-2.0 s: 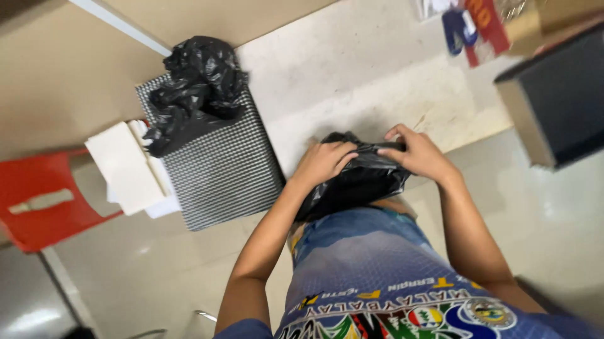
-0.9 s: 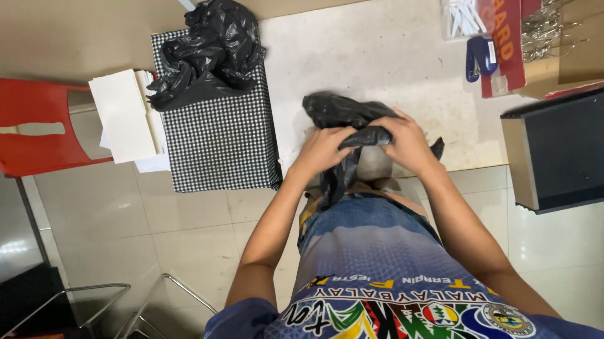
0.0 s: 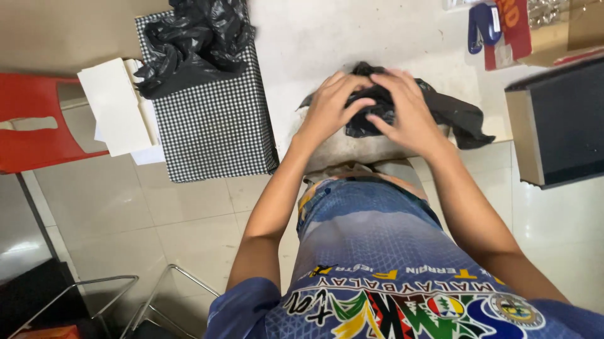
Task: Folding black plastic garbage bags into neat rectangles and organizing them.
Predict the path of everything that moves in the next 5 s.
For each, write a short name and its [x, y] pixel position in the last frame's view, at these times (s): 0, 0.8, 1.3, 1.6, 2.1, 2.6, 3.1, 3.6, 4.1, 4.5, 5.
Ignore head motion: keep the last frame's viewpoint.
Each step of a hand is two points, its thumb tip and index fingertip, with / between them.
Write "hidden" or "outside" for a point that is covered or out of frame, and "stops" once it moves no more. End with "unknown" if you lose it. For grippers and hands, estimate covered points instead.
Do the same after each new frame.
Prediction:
black plastic garbage bag: [377, 105] [376, 76] [384, 44] [375, 75] [361, 91] [357, 103] [349, 100] [353, 101] [348, 101] [337, 92] [334, 98]
left hand: [370, 101]/[362, 88] [322, 26]/[320, 10] [322, 117]/[318, 110] [326, 155]/[330, 145] [329, 184]/[331, 169] [303, 90]/[296, 91] [291, 113]/[289, 123] [312, 157]/[306, 155] [304, 136]/[294, 125] [325, 171]/[317, 151] [327, 178]/[325, 157]
right hand: [375, 123]/[380, 80] [436, 5]/outside [464, 98]/[468, 99] [440, 142]/[432, 132] [423, 122]/[414, 113] [417, 71]/[415, 72] [406, 109]/[410, 116] [408, 130]/[406, 130] [413, 107]/[414, 102] [298, 138]/[287, 129] [279, 69]/[286, 67]

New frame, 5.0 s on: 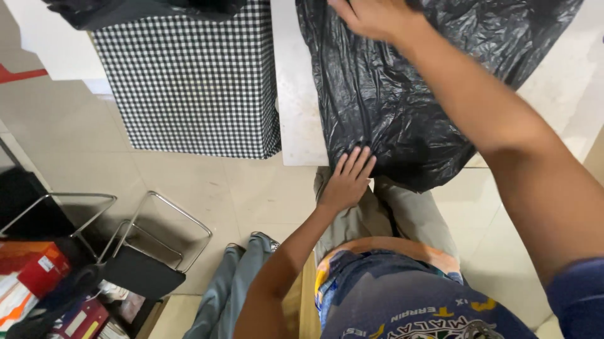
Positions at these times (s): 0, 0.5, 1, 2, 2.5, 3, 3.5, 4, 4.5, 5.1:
black plastic garbage bag: [411, 80] [418, 73] [407, 78] [408, 42] [408, 33] [418, 17] [414, 20] [407, 30] [407, 34] [409, 41]
left hand: [367, 179]/[372, 157] [338, 171]/[370, 171] [355, 168]/[352, 168] outside outside [398, 40]/[401, 10] [391, 116]/[400, 82] [403, 143]/[406, 108] [373, 135]/[371, 107] [315, 101]/[299, 101]
right hand: [340, 15]/[348, 8] [398, 186]/[389, 165] [435, 197]/[425, 177] outside outside [398, 29]/outside [383, 59]/[372, 22] [415, 83]/[399, 56] [394, 61]/[403, 22] outside

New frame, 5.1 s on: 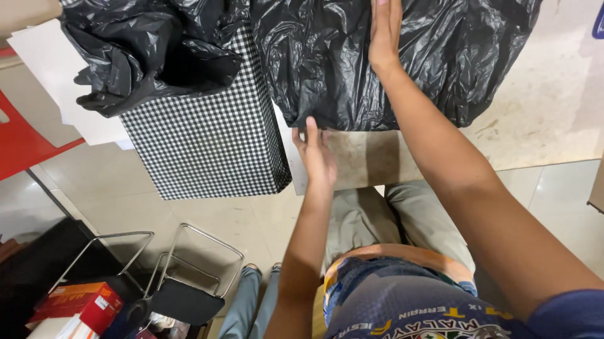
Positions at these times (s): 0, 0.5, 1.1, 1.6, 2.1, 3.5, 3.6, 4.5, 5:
black plastic garbage bag: [392, 55] [407, 67] [457, 80] [462, 75] [462, 74] [472, 75] [473, 74] [467, 86] [405, 92]
left hand: [308, 124]/[295, 125] [363, 146]/[349, 131] [462, 149]/[503, 117] [433, 164]/[445, 148] [438, 171]/[458, 140] [408, 119]/[392, 95] [403, 109]/[374, 86] [418, 166]/[450, 152] [367, 168]/[382, 160]
right hand: outside [436, 50]/[421, 12] [498, 142]/[481, 122] [452, 146]/[434, 119] [413, 88]/[399, 71] [483, 132]/[490, 92] [477, 135]/[480, 96] outside [375, 135]/[356, 113]

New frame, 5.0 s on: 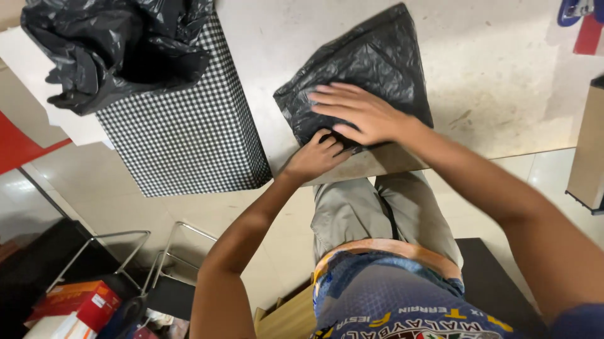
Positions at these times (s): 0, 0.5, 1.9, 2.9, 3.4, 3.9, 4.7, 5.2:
black plastic garbage bag: [363, 80] [340, 96] [340, 80] [340, 75] [348, 71] [369, 66] [388, 67] [471, 85]
left hand: [335, 158]/[350, 150] [304, 152]/[317, 138] [283, 97]/[280, 94] [283, 108]/[276, 106] [301, 114]/[294, 112] [390, 93]/[372, 55] [377, 85]/[357, 69] [439, 101]/[446, 83]
right hand: [334, 124]/[314, 102] [344, 176]/[324, 122] [386, 33]/[393, 29] [386, 49]/[398, 15] [336, 88]/[337, 53] [419, 92]/[393, 74] [411, 82]/[419, 57] [446, 155]/[482, 115]

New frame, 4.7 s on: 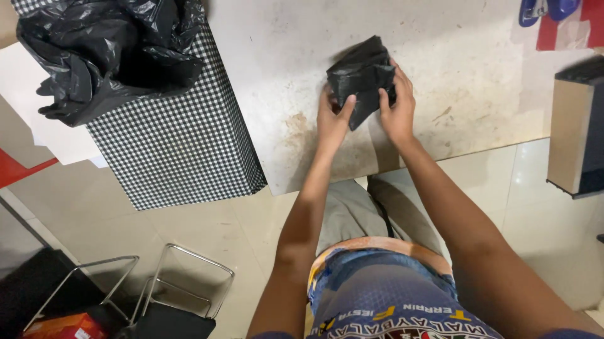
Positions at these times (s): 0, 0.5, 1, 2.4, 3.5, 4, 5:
black plastic garbage bag: [361, 79] [433, 91] outside outside hidden hidden hidden
black plastic garbage bag: [102, 66] [102, 66] [102, 66] [102, 66] [102, 66] [102, 66] [202, 195]
left hand: [352, 96]/[333, 82] [407, 107]/[413, 92] outside outside [308, 274]/[304, 258] [235, 285]/[230, 270] [102, 233]/[132, 211]
right hand: [383, 92]/[388, 69] [418, 157]/[444, 117] outside outside [303, 263]/[291, 263] [171, 211]/[150, 204] [123, 211]/[105, 189]

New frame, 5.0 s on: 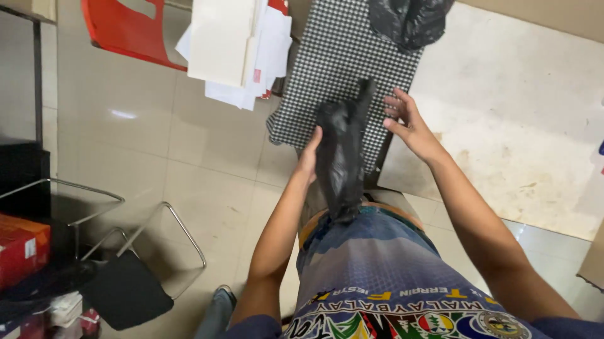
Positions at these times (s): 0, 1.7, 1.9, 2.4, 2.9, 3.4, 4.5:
black plastic garbage bag: [342, 155] [534, 205] [520, 180] [596, 171] outside [582, 149] [507, 154]
left hand: [318, 127]/[333, 127] [544, 254]/[558, 244] [564, 233]/[581, 233] [601, 112]/outside [586, 122]/outside [466, 166]/[486, 163] [407, 181]/[417, 177]
right hand: [388, 119]/[392, 93] [533, 264]/[529, 237] [500, 228]/[499, 216] outside outside [592, 235]/[603, 209] [531, 245]/[531, 235]

